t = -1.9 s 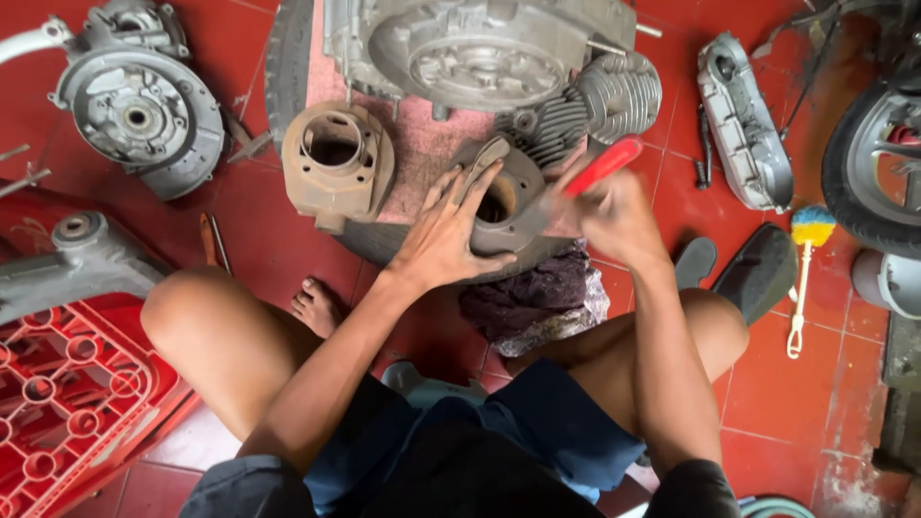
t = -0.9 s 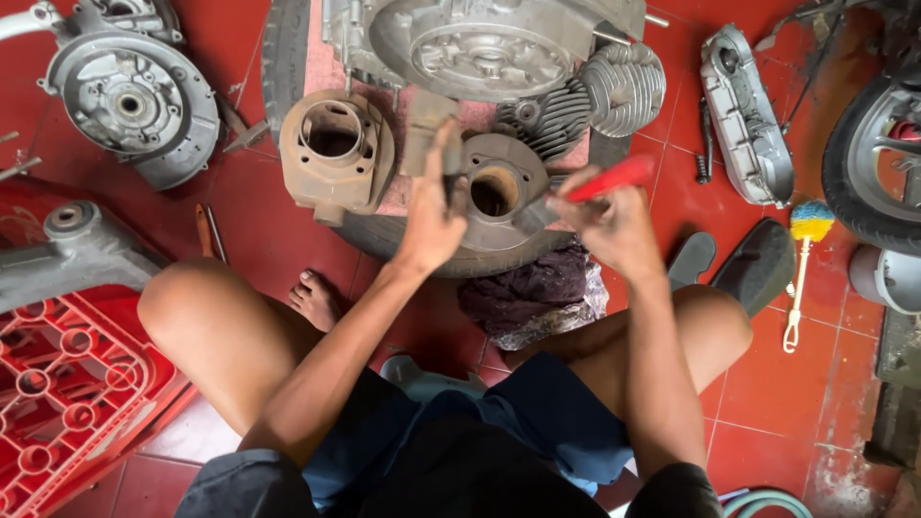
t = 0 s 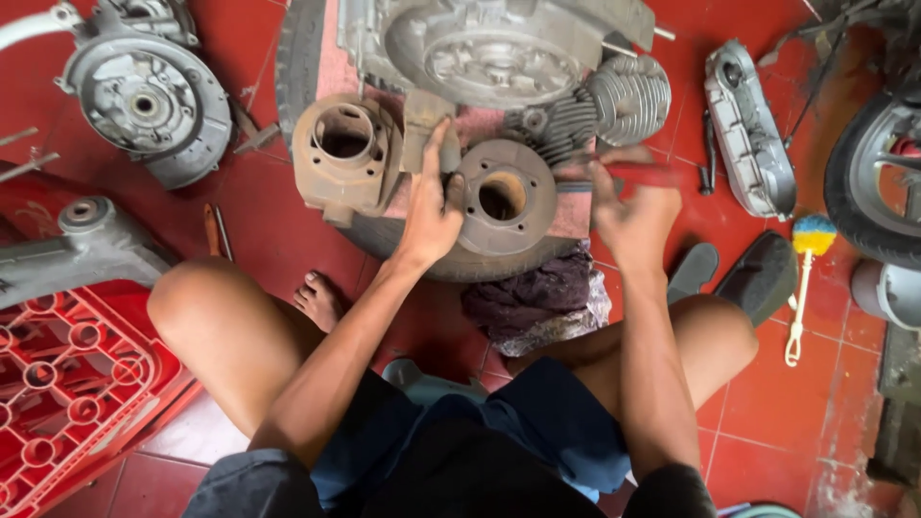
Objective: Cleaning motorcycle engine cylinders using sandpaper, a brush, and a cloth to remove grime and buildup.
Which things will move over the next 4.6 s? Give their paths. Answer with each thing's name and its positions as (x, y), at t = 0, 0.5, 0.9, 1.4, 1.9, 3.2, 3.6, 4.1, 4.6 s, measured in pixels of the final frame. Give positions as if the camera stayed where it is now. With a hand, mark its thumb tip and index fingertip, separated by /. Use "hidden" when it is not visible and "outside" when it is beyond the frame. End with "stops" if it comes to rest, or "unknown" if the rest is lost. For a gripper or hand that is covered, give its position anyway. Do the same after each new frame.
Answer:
red-handled brush: (612, 173) (553, 241) (534, 265) (543, 260) (558, 260) (633, 158) (647, 179) (662, 191) (668, 272)
folded piece of sandpaper: (427, 132) (448, 141) (438, 140) (435, 140) (436, 137) (430, 141) (434, 140) (470, 156) (535, 198)
left hand: (461, 176)/(448, 115) (503, 196)/(470, 124) (483, 201)/(452, 114) (485, 201)/(456, 117) (485, 201)/(453, 114) (488, 203)/(451, 118) (488, 204)/(452, 114) (488, 181)/(502, 163) (530, 207)/(544, 223)
right hand: (593, 168)/(600, 163) (536, 235)/(527, 224) (528, 244)/(524, 206) (519, 234)/(529, 197) (535, 238)/(557, 187) (613, 120)/(599, 121) (641, 155)/(605, 161) (607, 201)/(606, 206) (635, 210)/(629, 200)

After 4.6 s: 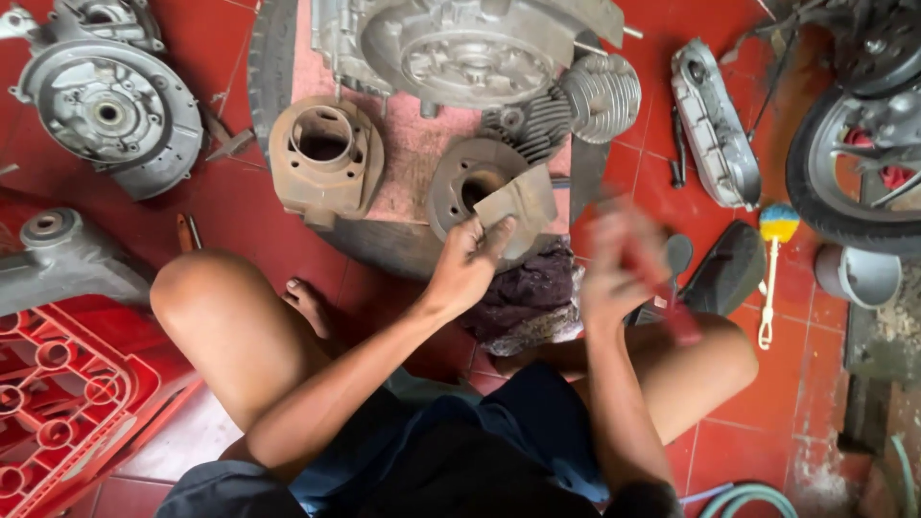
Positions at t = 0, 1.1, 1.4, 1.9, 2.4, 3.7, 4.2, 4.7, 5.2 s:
red-handled brush: (648, 273) (587, 268) (595, 246) (565, 245) (571, 256) (563, 276) (571, 261) (534, 267) (525, 277)
folded piece of sandpaper: (518, 207) (510, 225) (501, 234) (490, 244) (497, 250) (489, 254) (487, 244) (483, 228) (486, 233)
left hand: (514, 215)/(528, 230) (491, 210)/(524, 192) (476, 199)/(515, 182) (461, 183)/(524, 208) (468, 182)/(541, 208) (483, 205)/(516, 211) (483, 212)/(498, 207) (442, 189)/(485, 170) (455, 205)/(483, 194)
right hand: (613, 216)/(608, 206) (568, 244)/(566, 240) (589, 239)/(590, 225) (549, 234)/(553, 236) (561, 251)/(558, 264) (547, 270)/(544, 274) (561, 255)/(555, 253) (561, 269)/(544, 265) (532, 273)/(536, 285)

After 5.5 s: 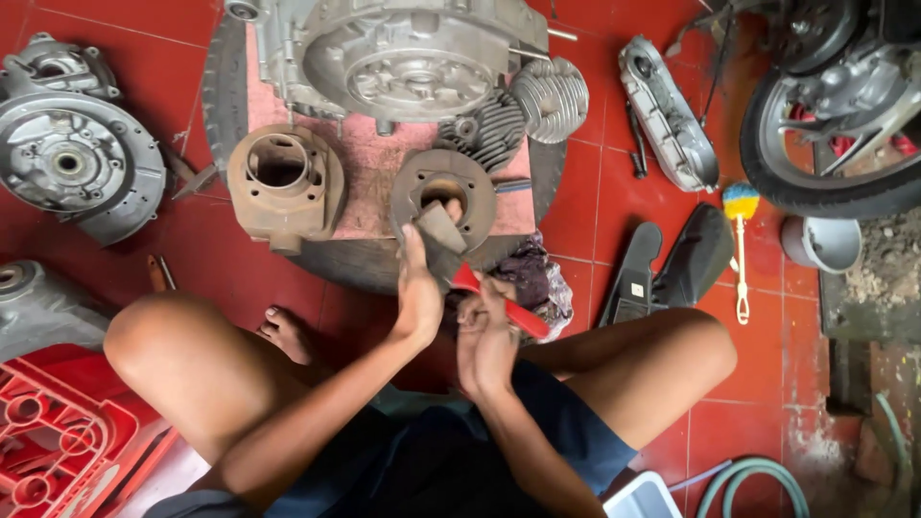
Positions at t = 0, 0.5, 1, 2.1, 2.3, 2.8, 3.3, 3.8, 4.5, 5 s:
red-handled brush: (484, 289) (498, 290) (512, 281) (513, 269) (495, 276) (553, 216) (512, 203) stops
folded piece of sandpaper: (439, 235) (456, 248) (455, 241) (438, 233) (447, 238) (422, 229) (434, 222) (487, 249) (527, 193) (486, 225)
left hand: (411, 204)/(411, 216) (428, 239)/(476, 222) (419, 211)/(466, 203) (390, 209)/(438, 184) (414, 197)/(433, 213) (416, 205)/(427, 188) (417, 193)/(434, 204) (473, 220)/(480, 225) (470, 194)/(472, 154) (454, 219)/(458, 205)
right hand: (488, 281)/(484, 279) (505, 282)/(507, 287) (527, 279)/(510, 287) (521, 263)/(516, 262) (494, 271)/(491, 273) (534, 232)/(542, 198) (521, 214)/(514, 201) (503, 246)/(494, 234) (519, 191)/(502, 171) (483, 237)/(476, 201)

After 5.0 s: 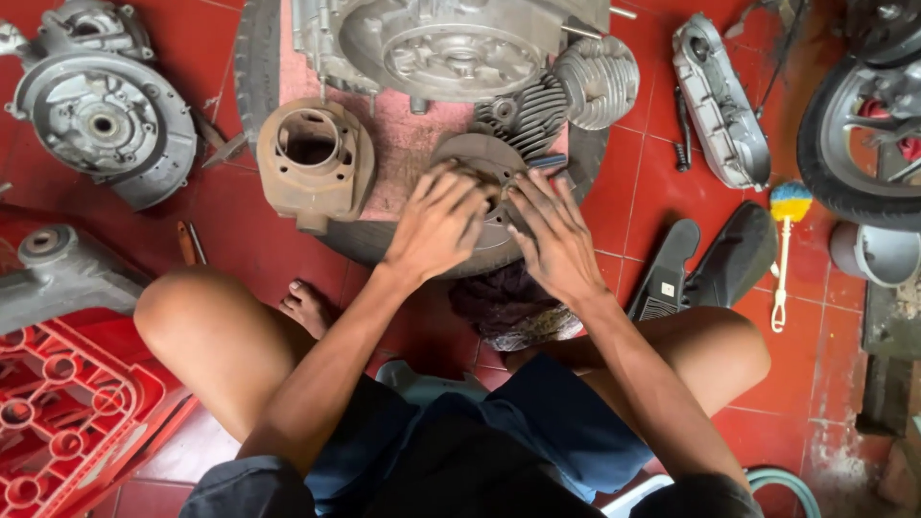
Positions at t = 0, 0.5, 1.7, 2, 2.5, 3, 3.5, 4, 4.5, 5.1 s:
folded piece of sandpaper: (518, 213) (525, 214) (516, 228) (518, 155) (552, 265) (532, 174) (518, 200) (518, 191) (513, 215) (498, 155)
left hand: (485, 204)/(491, 190) (473, 203)/(480, 193) (469, 208)/(480, 200) (475, 216)/(479, 208) (479, 218)/(483, 212) (521, 250)/(483, 211) (489, 236)/(474, 193) (472, 217)/(475, 194) (479, 220)/(474, 192) (487, 212)/(476, 196)
right hand: (513, 225)/(509, 187) (512, 207)/(512, 178) (506, 229)/(509, 195) (508, 162)/(507, 140) (564, 263)/(561, 271) (532, 176)/(527, 205) (499, 203)/(498, 174) (496, 180)/(499, 157) (493, 211)/(499, 184) (477, 155)/(477, 127)

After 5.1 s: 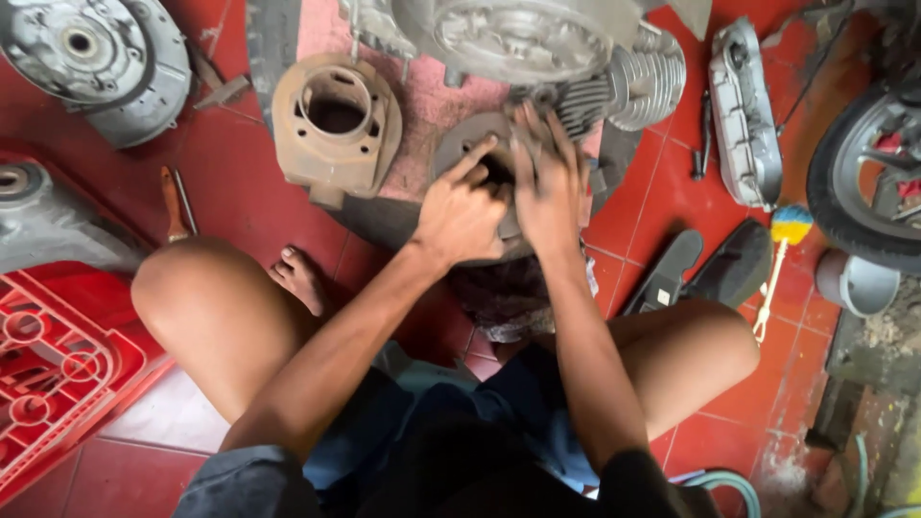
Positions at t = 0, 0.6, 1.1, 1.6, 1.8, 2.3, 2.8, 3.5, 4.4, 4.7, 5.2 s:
red-handled brush: (592, 186) (592, 186) (592, 186) (592, 186) (592, 186) (592, 186) (592, 186) (592, 186) (550, 230) (646, 252) (628, 157)
folded piece of sandpaper: (535, 147) (544, 227) (552, 211) (553, 191) (553, 169) (552, 199) (550, 227) (619, 204) (578, 264) stops
left hand: (515, 207)/(505, 187) (529, 220)/(501, 183) (517, 221)/(505, 185) (524, 218)/(503, 187) (523, 226)/(503, 186) (521, 226)/(506, 189) (524, 228)/(503, 190) (526, 221)/(516, 178) (520, 236)/(504, 186) (516, 233)/(506, 186) (512, 235)/(501, 188)
right hand: (513, 144)/(518, 113) (526, 226)/(530, 197) (526, 206)/(528, 188) (529, 181)/(533, 150) (527, 159)/(529, 125) (529, 194)/(535, 163) (526, 219)/(529, 190) (640, 192)/(637, 188) (544, 240)/(546, 217) (612, 230)/(616, 231) (555, 170)/(554, 147)

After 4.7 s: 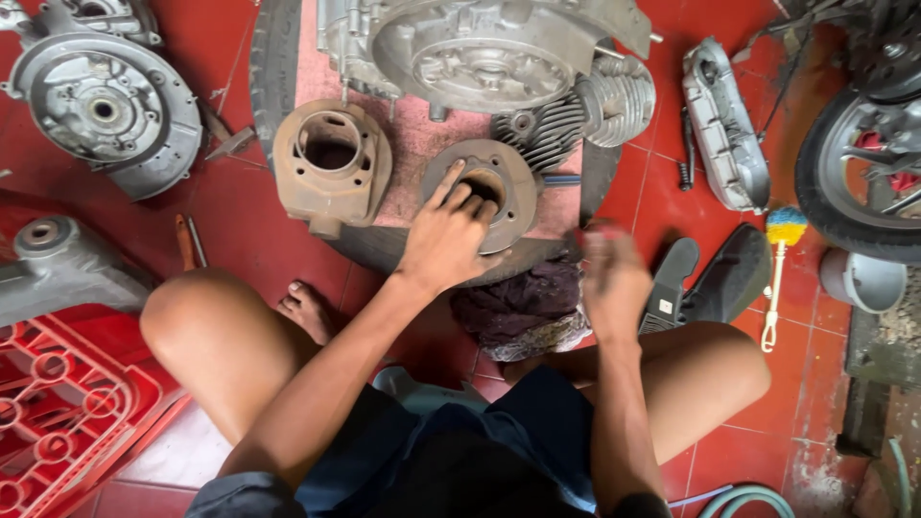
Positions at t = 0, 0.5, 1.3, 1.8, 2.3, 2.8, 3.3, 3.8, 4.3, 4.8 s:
red-handled brush: (602, 242) (573, 158) (560, 141) (585, 134) (575, 145) (578, 144) (576, 143) (573, 132) (570, 163) (639, 197)
left hand: (504, 248)/(489, 205) (499, 250)/(484, 207) (502, 251)/(484, 207) (501, 252)/(483, 209) (500, 250)/(481, 205) (506, 250)/(502, 172) (505, 249)/(498, 173) (503, 249)/(506, 184) (507, 251)/(503, 176) (514, 266)/(517, 237)
right hand: (591, 236)/(596, 237) (531, 186)/(528, 165) (522, 157)/(516, 137) (537, 135)/(531, 134) (538, 142)/(528, 144) (540, 134)/(530, 137) (532, 145)/(530, 150) (530, 136)/(525, 150) (529, 150)/(527, 162) (588, 169)/(593, 155)

